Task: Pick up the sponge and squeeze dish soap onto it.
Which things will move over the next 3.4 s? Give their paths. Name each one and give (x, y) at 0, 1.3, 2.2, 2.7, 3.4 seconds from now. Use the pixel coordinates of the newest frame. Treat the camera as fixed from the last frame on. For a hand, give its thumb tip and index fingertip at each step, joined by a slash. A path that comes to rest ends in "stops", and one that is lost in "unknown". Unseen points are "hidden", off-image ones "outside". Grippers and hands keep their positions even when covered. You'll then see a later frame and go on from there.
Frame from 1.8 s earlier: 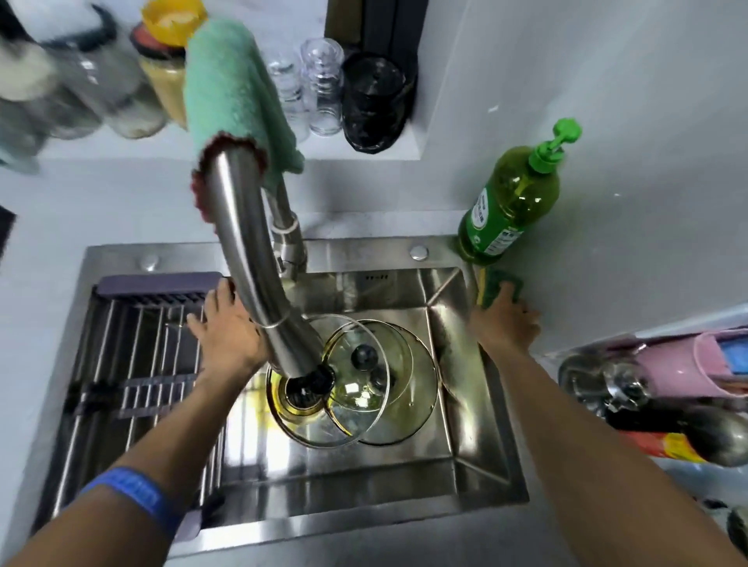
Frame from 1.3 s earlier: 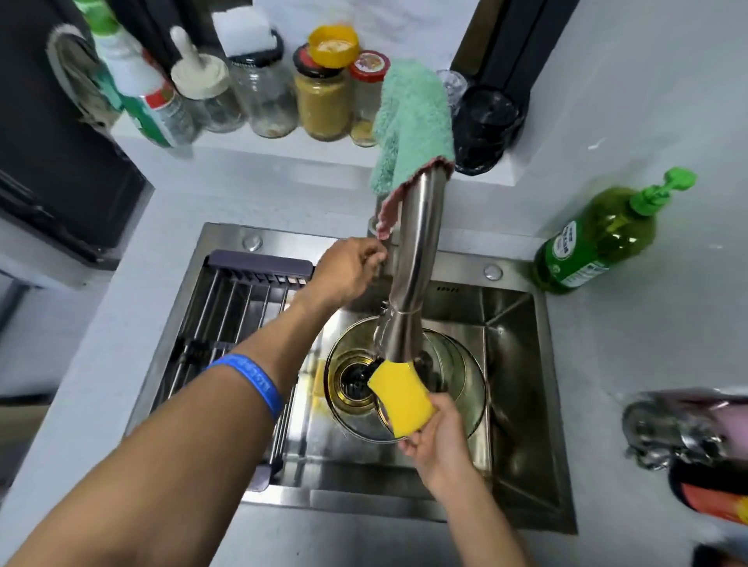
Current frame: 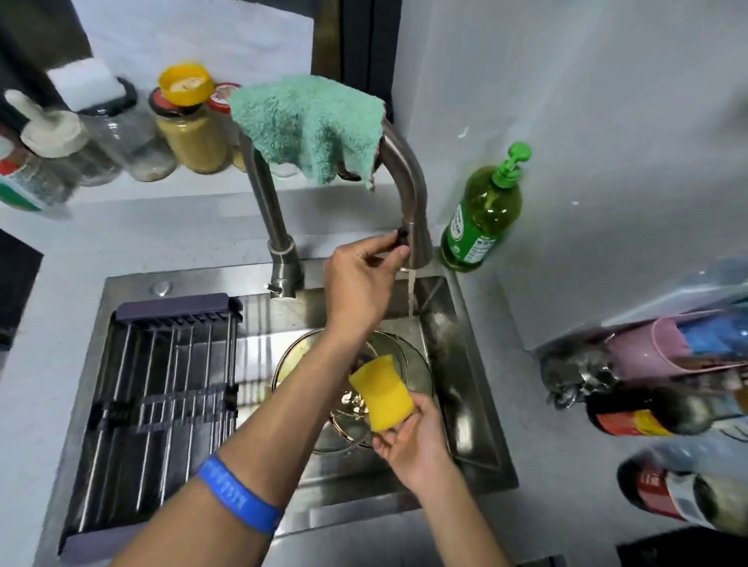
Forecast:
yellow and green sponge: (382, 393) (400, 295) (491, 188) (496, 190) (474, 289)
left hand: (404, 250)/(396, 235) (395, 286)/(395, 282) (461, 184)/(469, 186) (465, 186)/(474, 190) (456, 300)/(445, 271)
right hand: (406, 394)/(381, 398) (399, 289)/(401, 282) (512, 135)/(499, 160) (511, 149)/(500, 161) (470, 282)/(461, 279)

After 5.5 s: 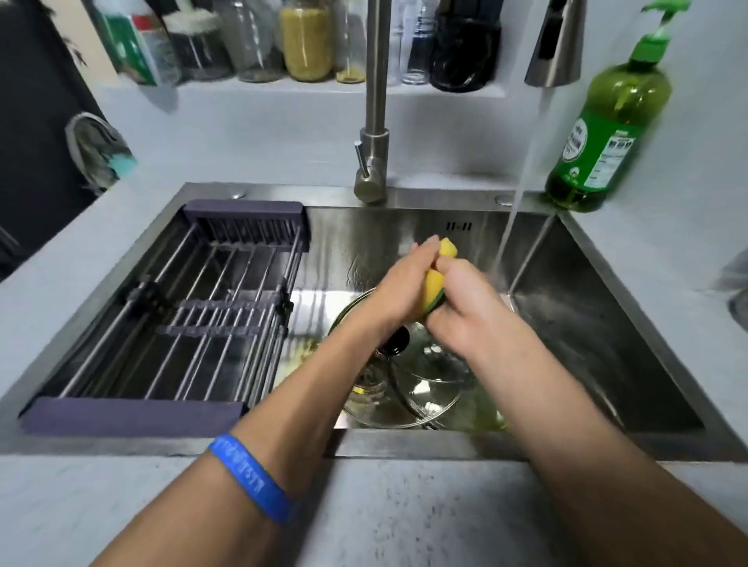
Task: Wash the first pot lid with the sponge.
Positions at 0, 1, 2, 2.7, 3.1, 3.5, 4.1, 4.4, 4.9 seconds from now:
yellow and green sponge: (435, 281) (421, 248) (412, 167) (392, 226) (372, 252) (391, 238) (392, 268) (409, 262) (454, 264)
glass pot lid with black knob: (395, 354) (416, 311) (425, 251) (399, 258) (409, 251) (410, 241) (414, 248) (411, 241) (406, 230)
left hand: (444, 248)/(459, 270) (360, 267)/(347, 272) (386, 199)/(401, 186) (350, 213)/(376, 202) (348, 208)/(371, 194) (339, 215)/(362, 200) (336, 221)/(361, 208) (333, 217)/(359, 203) (324, 211)/(351, 199)
right hand: (422, 258)/(408, 257) (405, 280)/(410, 252) (419, 191)/(423, 149) (386, 246)/(386, 199) (391, 265)/(382, 223) (379, 265)/(378, 224) (406, 283)/(390, 263) (396, 284)/(387, 261) (445, 276)/(442, 265)

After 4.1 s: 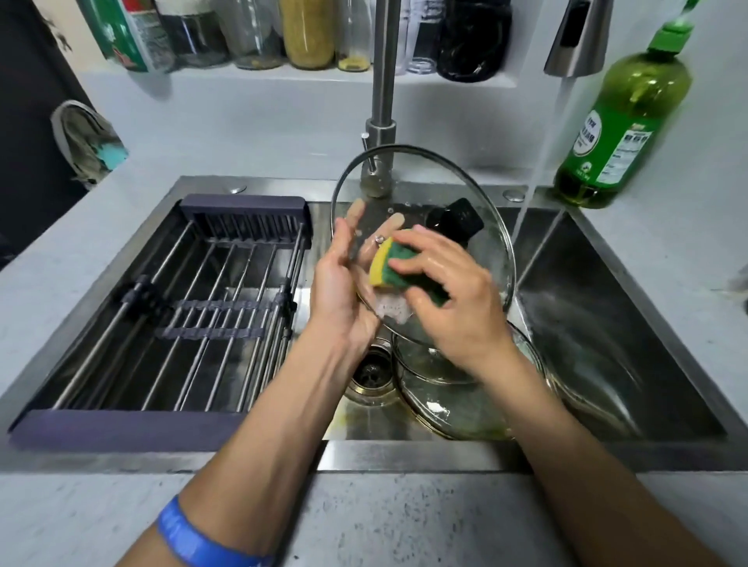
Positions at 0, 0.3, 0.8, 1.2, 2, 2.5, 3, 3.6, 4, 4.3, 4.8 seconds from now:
yellow and green sponge: (403, 269) (422, 262) (470, 265) (490, 248) (481, 258) (502, 233) (514, 240) (452, 244) (426, 238) (436, 259) (452, 267)
glass pot lid with black knob: (423, 246) (420, 238) (417, 224) (418, 239) (425, 244) (441, 280) (434, 232) (413, 225) (427, 234) (437, 237) (420, 237)
left hand: (345, 219)/(371, 205) (342, 215)/(368, 200) (333, 208)/(362, 196) (339, 216)/(367, 202) (343, 212)/(372, 200) (405, 255)/(403, 211) (399, 235)/(405, 208) (342, 216)/(360, 195) (358, 222)/(382, 204) (350, 220)/(380, 206) (334, 222)/(367, 206)
right hand: (419, 284)/(402, 263) (408, 286)/(399, 261) (460, 277)/(456, 266) (475, 254)/(480, 228) (480, 250)/(498, 210) (462, 242)/(491, 210) (507, 235)/(520, 199) (441, 265)/(439, 221) (427, 276)/(412, 228) (449, 272)/(433, 232) (476, 270)/(470, 263)

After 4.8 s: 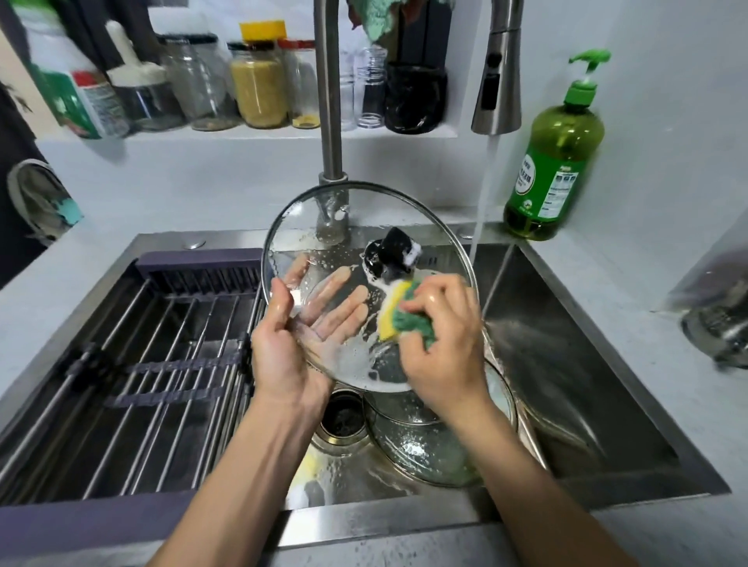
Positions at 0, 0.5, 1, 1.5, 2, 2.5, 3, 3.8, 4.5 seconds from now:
yellow and green sponge: (404, 313) (413, 309) (451, 278) (465, 276) (421, 287) (380, 288) (399, 303) (437, 319) (449, 313)
glass pot lid with black knob: (370, 286) (375, 292) (391, 316) (387, 279) (364, 271) (377, 280) (368, 281) (371, 289) (412, 254)
left hand: (285, 279)/(317, 261) (289, 277)/(321, 260) (369, 299)/(365, 258) (357, 290)/(362, 277) (294, 277)/(316, 255) (310, 278)/(332, 255) (298, 277)/(319, 256) (316, 279)/(346, 261) (420, 320)/(421, 292)
right hand: (428, 315)/(422, 308) (418, 301)/(417, 288) (417, 277)/(442, 259) (446, 281)/(470, 250) (409, 300)/(414, 258) (382, 312)/(372, 278) (391, 330)/(379, 313) (448, 283)/(456, 264) (451, 258)/(484, 240)

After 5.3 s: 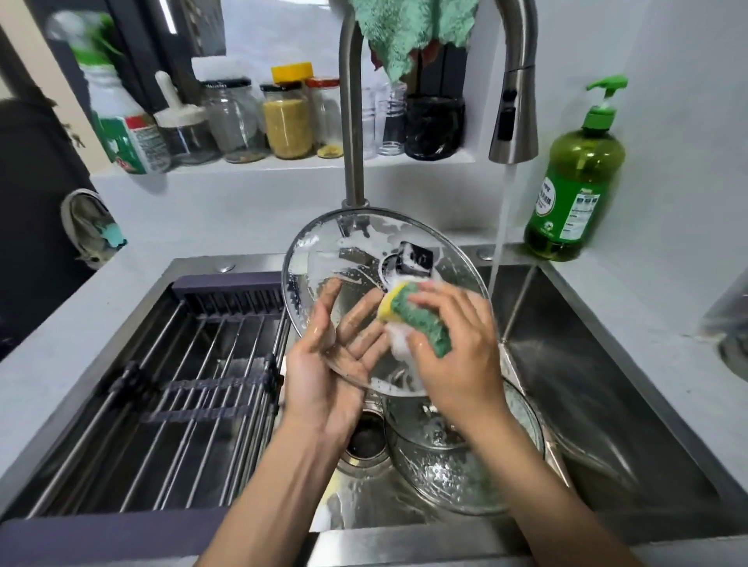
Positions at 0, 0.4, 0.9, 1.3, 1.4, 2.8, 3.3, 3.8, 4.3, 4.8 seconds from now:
yellow and green sponge: (414, 314) (370, 335) (416, 340) (477, 309) (468, 294) (480, 319) (474, 316) (454, 331) (486, 315) (514, 299)
glass pot lid with black knob: (387, 302) (390, 304) (399, 313) (397, 315) (389, 309) (401, 301) (403, 305) (398, 307) stops
left hand: (332, 303)/(348, 281) (336, 305)/(351, 284) (325, 305)/(358, 292) (333, 307)/(367, 291) (326, 303)/(361, 289) (331, 304)/(364, 284) (314, 302)/(362, 287) (312, 300)/(349, 287) (307, 304)/(348, 285) (310, 292)/(355, 284)
right hand: (410, 330)/(411, 304) (385, 340)/(376, 308) (429, 355)/(421, 338) (486, 296)/(479, 276) (451, 297)/(469, 259) (461, 330)/(464, 294) (447, 348)/(437, 307) (450, 360)/(431, 317) (459, 348)/(447, 311) (499, 298)/(517, 261)

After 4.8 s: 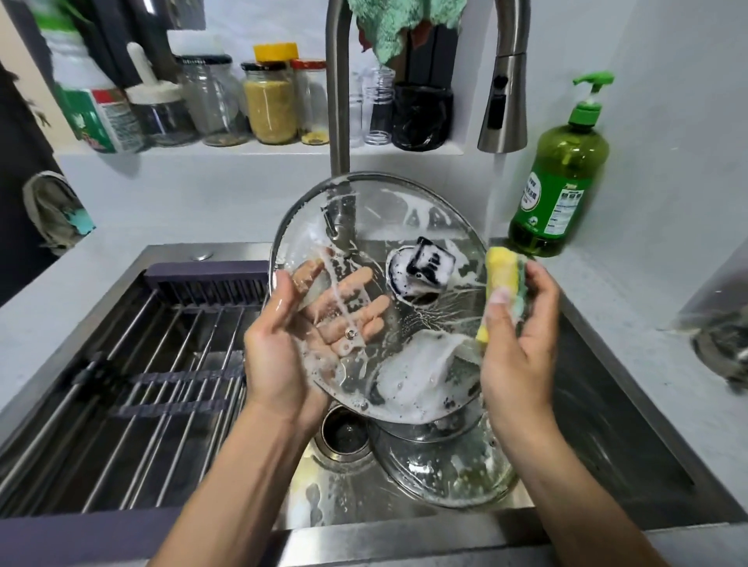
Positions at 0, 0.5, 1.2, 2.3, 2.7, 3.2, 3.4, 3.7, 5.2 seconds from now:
yellow and green sponge: (503, 290) (454, 298) (473, 270) (448, 318) (501, 295) (473, 263) (483, 254) (420, 263) (469, 256)
glass pot lid with black knob: (381, 297) (406, 356) (403, 314) (403, 308) (413, 317) (430, 338) (436, 339) (427, 351) (414, 327)
left hand: (292, 280)/(340, 271) (370, 330)/(376, 291) (352, 301)/(374, 281) (314, 295)/(350, 274) (334, 293)/(379, 283) (365, 301)/(393, 275) (373, 305)/(397, 279) (376, 305)/(403, 285) (350, 292)/(370, 268)
right hand: (487, 289)/(507, 252) (420, 327)/(437, 263) (456, 276)/(470, 233) (464, 329)/(469, 293) (492, 312)/(502, 259) (485, 276)/(484, 225) (474, 261)/(474, 209) (431, 284)/(429, 219) (468, 254)/(469, 210)

